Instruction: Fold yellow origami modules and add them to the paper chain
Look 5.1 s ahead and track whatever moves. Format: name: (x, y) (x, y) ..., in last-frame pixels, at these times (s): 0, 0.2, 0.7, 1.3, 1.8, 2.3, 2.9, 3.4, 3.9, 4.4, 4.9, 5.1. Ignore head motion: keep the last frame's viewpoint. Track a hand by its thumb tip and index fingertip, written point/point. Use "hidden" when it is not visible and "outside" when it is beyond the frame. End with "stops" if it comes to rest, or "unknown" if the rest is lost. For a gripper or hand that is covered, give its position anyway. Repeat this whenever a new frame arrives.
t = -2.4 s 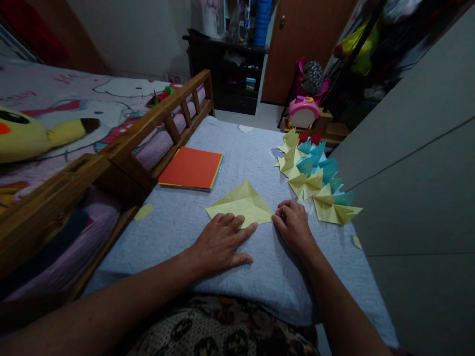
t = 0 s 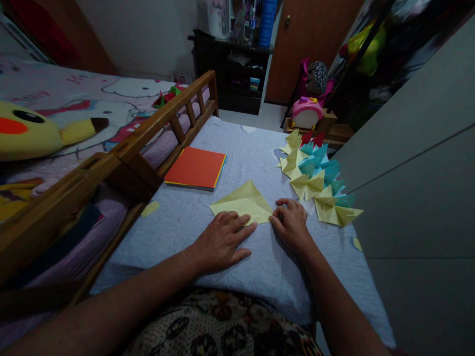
left hand: (249, 252)/(256, 227) (249, 252)/(255, 227) (250, 251)/(254, 227) (257, 258)/(263, 226) (257, 255)/(262, 224) (256, 255)/(262, 225) (256, 253)/(261, 224) (252, 254)/(255, 227) (227, 254)/(231, 232) (222, 249)/(227, 234) (220, 248)/(228, 234) (220, 246)/(227, 228)
right hand: (272, 217)/(273, 219) (275, 216)/(276, 218) (277, 220)/(275, 218) (276, 218)/(275, 220) (273, 218)/(275, 219) (274, 217)/(276, 219) (288, 211)/(286, 212) (263, 235)/(252, 228) (242, 248)/(238, 226) (252, 247)/(250, 227) (260, 223)/(253, 217) (241, 230)/(234, 217)

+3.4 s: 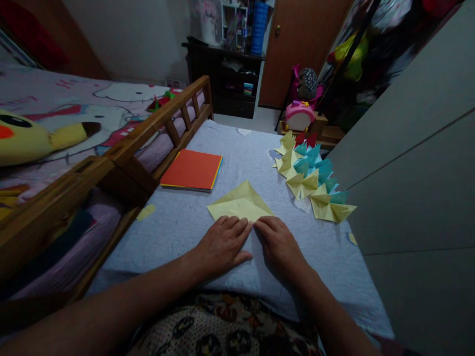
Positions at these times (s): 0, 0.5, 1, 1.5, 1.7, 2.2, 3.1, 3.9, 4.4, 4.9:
left hand: (251, 254)/(254, 227) (225, 256)/(230, 233) (221, 250)/(226, 235) (219, 249)/(226, 235) (219, 248)/(225, 229) (223, 248)/(226, 223) (225, 251)/(233, 230) (223, 245)/(229, 233) (221, 243)/(227, 232) (219, 241)/(227, 234)
right hand: (261, 234)/(250, 228) (241, 248)/(236, 226) (251, 247)/(248, 227) (258, 223)/(251, 217) (240, 230)/(232, 218) (241, 237)/(229, 222) (237, 241)/(230, 221) (231, 252)/(228, 225) (230, 257)/(224, 229) (256, 249)/(253, 224)

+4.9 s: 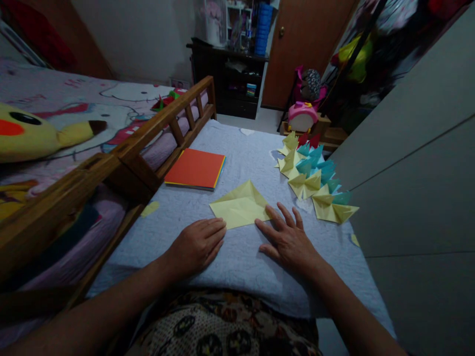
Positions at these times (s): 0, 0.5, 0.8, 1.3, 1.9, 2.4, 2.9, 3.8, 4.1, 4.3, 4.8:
left hand: (222, 239)/(229, 232) (220, 239)/(229, 232) (217, 234)/(226, 225) (221, 214)/(231, 208) (230, 217)/(246, 196) (235, 217)/(247, 192) (225, 214)/(238, 211) (242, 232)/(236, 239) (246, 229)/(241, 235) (245, 234)/(241, 240) (239, 236)/(239, 241)
right hand: (258, 248)/(255, 223) (278, 240)/(275, 219) (288, 227)/(285, 220) (260, 223)/(250, 208) (260, 226)/(249, 194) (259, 226)/(249, 193) (270, 215)/(264, 220) (278, 229)/(269, 223) (272, 226)/(266, 221) (276, 228)/(265, 222) (270, 226)/(263, 226)

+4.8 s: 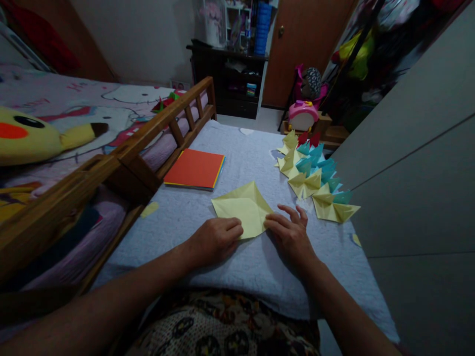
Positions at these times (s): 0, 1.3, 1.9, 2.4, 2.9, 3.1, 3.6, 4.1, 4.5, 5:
left hand: (238, 236)/(238, 241) (233, 211)/(228, 215) (232, 209)/(228, 214) (231, 209)/(228, 214) (234, 211)/(237, 214) (235, 215)/(237, 220) (247, 257)/(248, 224) stops
right hand: (270, 226)/(263, 226) (272, 220)/(272, 223) stops

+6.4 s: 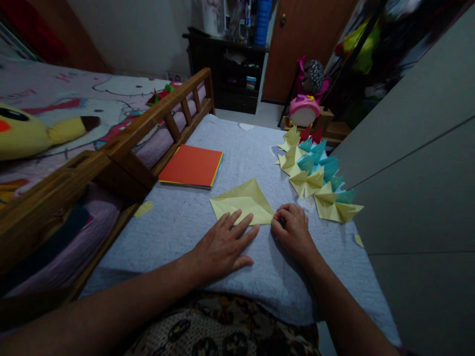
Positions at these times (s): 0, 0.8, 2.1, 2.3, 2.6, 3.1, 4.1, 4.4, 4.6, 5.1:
left hand: (252, 262)/(257, 229) (252, 263)/(257, 229) (254, 265)/(262, 233) (254, 264)/(262, 232) (254, 264)/(262, 232) (254, 263)/(262, 233) (249, 262)/(257, 230) (239, 260)/(248, 226) (237, 260)/(249, 225) (222, 255)/(234, 225)
right hand: (275, 219)/(274, 223) (276, 220)/(275, 223) (279, 218)/(278, 222) (282, 218)/(280, 222) (281, 223)/(280, 220) (279, 220)/(279, 219) (262, 237)/(250, 225) (253, 239)/(248, 230) (250, 241)/(246, 226) (238, 246)/(235, 224)

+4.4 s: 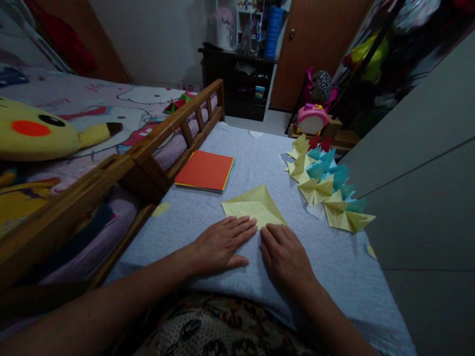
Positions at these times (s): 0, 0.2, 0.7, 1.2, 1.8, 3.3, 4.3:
yellow origami paper sheet: (256, 209) (256, 208) (255, 209) (256, 210) (255, 209) (255, 199) (260, 201)
left hand: (248, 264)/(258, 231) (246, 264)/(258, 230) (232, 258)/(244, 229) (225, 252)/(232, 233) (222, 251)/(231, 233) (244, 215)/(251, 215) (238, 211)/(254, 196)
right hand: (263, 244)/(257, 235) (259, 246)/(255, 230) (248, 250)/(245, 228) (252, 251)/(252, 231) (289, 244)/(285, 233) (275, 222)/(272, 214) (286, 213)/(291, 204)

